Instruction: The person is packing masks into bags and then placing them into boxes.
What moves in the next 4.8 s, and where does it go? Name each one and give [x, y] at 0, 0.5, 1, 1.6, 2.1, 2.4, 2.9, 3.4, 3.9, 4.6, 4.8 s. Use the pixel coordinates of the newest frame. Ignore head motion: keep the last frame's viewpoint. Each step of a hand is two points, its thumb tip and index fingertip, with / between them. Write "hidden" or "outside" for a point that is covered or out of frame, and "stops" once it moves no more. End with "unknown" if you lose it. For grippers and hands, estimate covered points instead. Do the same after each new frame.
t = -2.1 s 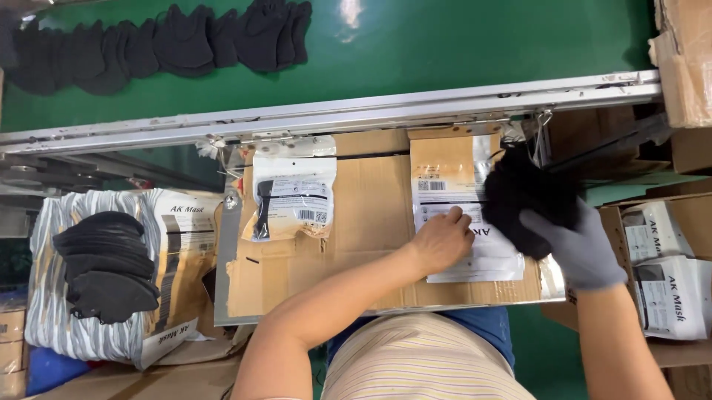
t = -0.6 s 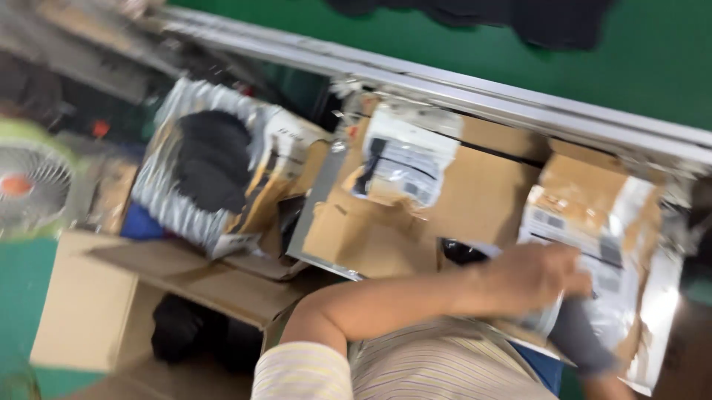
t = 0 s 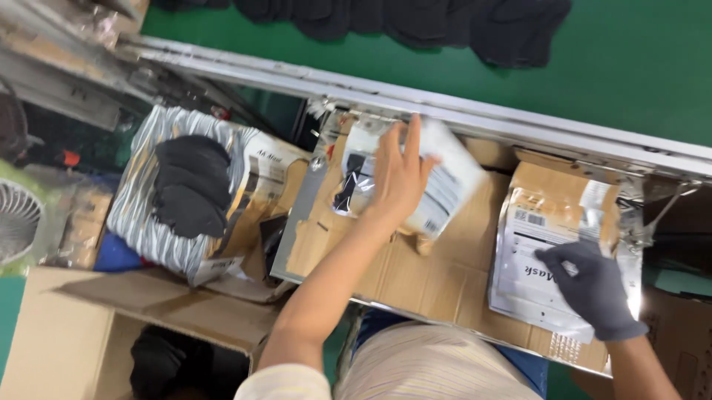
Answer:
stack of black masks: [428, 22] [428, 22] [428, 22] outside outside outside [704, 193] [648, 216] outside [641, 287] [650, 276]
AK Mask plastic bag: [547, 258] [547, 258] [547, 258] [547, 258] [547, 258] [547, 258] [547, 258] [547, 258] [574, 275] [527, 220] [544, 206]
left hand: [440, 168]/[430, 138] [411, 172]/[389, 140] [355, 55]/[348, 13] [446, 62]/[448, 25] [547, 88]/[562, 33] [550, 72]/[586, 19] [554, 236]/[567, 131] [526, 237]/[569, 169] [551, 281]/[568, 242] [539, 252]/[541, 248] [555, 243]/[564, 234]
right hand: [538, 265]/[544, 263] [612, 226]/[644, 202] unknown

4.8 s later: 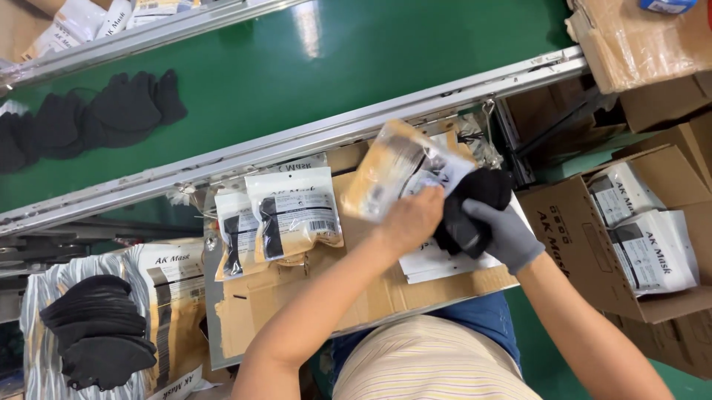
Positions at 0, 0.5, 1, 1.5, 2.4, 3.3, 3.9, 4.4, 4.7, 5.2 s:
stack of black masks: [473, 211] [455, 202] [436, 272] hidden hidden hidden hidden hidden hidden hidden
AK Mask plastic bag: [403, 178] [421, 198] [391, 288] [383, 279] [291, 171] hidden hidden [291, 223] stops
printed paper slip: hidden hidden hidden hidden hidden outside outside [696, 202] hidden hidden
left hand: [431, 202]/[434, 191] [439, 239]/[439, 209] [414, 241]/[411, 220] [381, 234]/[377, 233] [369, 137]/[363, 114] outside outside [656, 215]/[665, 173] [454, 147]/[440, 106] [176, 155]/[133, 119]
right hand: [459, 218]/[452, 208] [446, 242]/[442, 217] [426, 283]/[417, 268] [397, 246]/[398, 229] [413, 218]/[413, 195] [567, 298]/[581, 291] [616, 300]/[627, 292] [613, 285]/[625, 275] [591, 188]/[599, 181] [538, 84]/[539, 102]

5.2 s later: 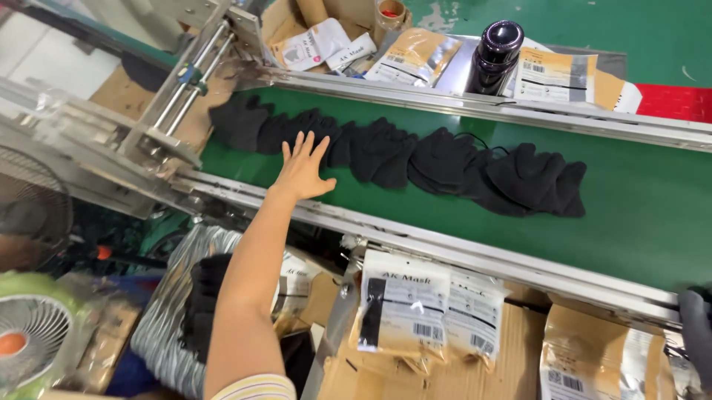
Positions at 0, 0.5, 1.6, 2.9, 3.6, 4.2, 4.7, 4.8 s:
stack of black masks: [451, 164] [434, 153] [584, 251] [569, 354] [571, 378] [581, 362] outside outside
AK Mask plastic bag: [601, 364] [601, 364] [601, 364] [601, 364] [601, 364] [543, 359] [508, 344] [515, 332]
left hand: [330, 177]/[323, 137] [375, 170]/[378, 133] [545, 238]/[571, 198] [524, 365]/[574, 300] outside outside/[540, 397] [520, 385]/[520, 383] [529, 352]/[525, 353]
right hand: [683, 296]/[674, 312] [519, 169]/[569, 170] [603, 282]/[616, 261] [535, 364]/[591, 316] outside/[575, 358] [573, 385]/[575, 343] outside outside/[558, 399]

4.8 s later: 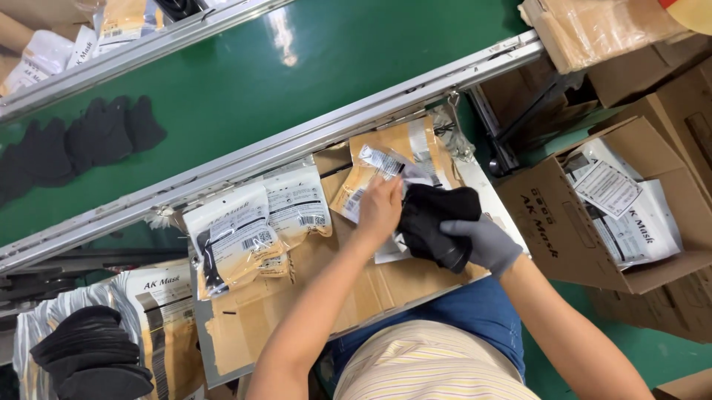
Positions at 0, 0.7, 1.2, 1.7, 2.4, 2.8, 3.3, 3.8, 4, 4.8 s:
stack of black masks: [439, 224] [430, 191] [438, 241] hidden hidden hidden hidden hidden hidden hidden
AK Mask plastic bag: [378, 189] [388, 187] [335, 251] [257, 237] hidden hidden hidden hidden hidden hidden
small cardboard box: [606, 211] [606, 211] [606, 211] [606, 211] [606, 211] [693, 179] [688, 160] [698, 157] [702, 152] [678, 148]
red tape dispenser with tape roll: [688, 11] [688, 11] [688, 11] [688, 11] [688, 11] [688, 11] [688, 11] [688, 11] [688, 11] outside
left hand: [402, 194]/[402, 196] [436, 233]/[432, 199] [400, 234]/[403, 233] [272, 214]/[255, 191] [586, 163]/[584, 113] [614, 233]/[620, 177] [598, 228]/[598, 182] [578, 184]/[571, 121] [581, 167]/[575, 124] [560, 153]/[562, 140]
right hand: [446, 228]/[438, 210] [419, 244]/[414, 233] [415, 267]/[417, 246] [393, 235]/[393, 221] [655, 253]/[675, 264] [602, 254]/[606, 244] [616, 179]/[614, 169] [611, 183]/[627, 162] [609, 182]/[627, 164] outside

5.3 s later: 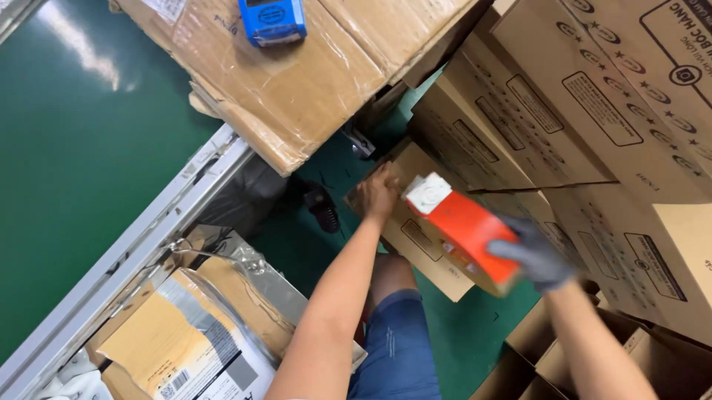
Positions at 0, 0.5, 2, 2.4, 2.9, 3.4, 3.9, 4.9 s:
small cardboard box: [423, 222] [430, 231] [430, 223] [422, 211] [418, 205] [420, 223] [404, 248] [323, 244]
red tape dispenser with tape roll: [467, 233] [451, 234] [449, 224] [513, 303] [544, 341] [534, 316] outside hidden
stack of black masks: [26, 207] [26, 207] [26, 207] [26, 207] [26, 207] [26, 207] [26, 207] [66, 129]
left hand: [394, 180]/[389, 161] [408, 178]/[408, 189] [406, 179]/[395, 168] [396, 169]/[382, 146] [462, 275]/[484, 246] [451, 321]/[452, 312] [365, 317]/[378, 292] outside
right hand: [497, 247]/[486, 217] [466, 244]/[457, 212] [452, 212]/[441, 188] [527, 312]/[513, 268] [555, 349]/[542, 306] [525, 296]/[537, 276] [299, 60]/outside [97, 102]/[96, 73]

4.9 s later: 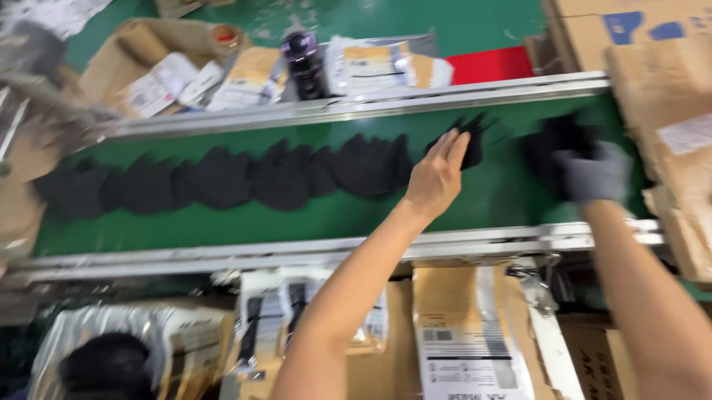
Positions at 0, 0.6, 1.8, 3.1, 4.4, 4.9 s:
stack of black masks: [506, 153] [347, 181] [435, 314] [490, 375] [446, 393] hidden
AK Mask plastic bag: [465, 339] [465, 339] [465, 339] [420, 323] outside [307, 374]
left hand: [447, 163]/[457, 139] [328, 203]/[312, 175] [414, 342]/[427, 270] [450, 363]/[448, 359] outside [281, 332]/[281, 328]
right hand: [549, 159]/[564, 146] [372, 179]/[398, 150] [434, 348]/[447, 284] [500, 392]/[489, 363] outside/[431, 397] [367, 397]/[369, 387]

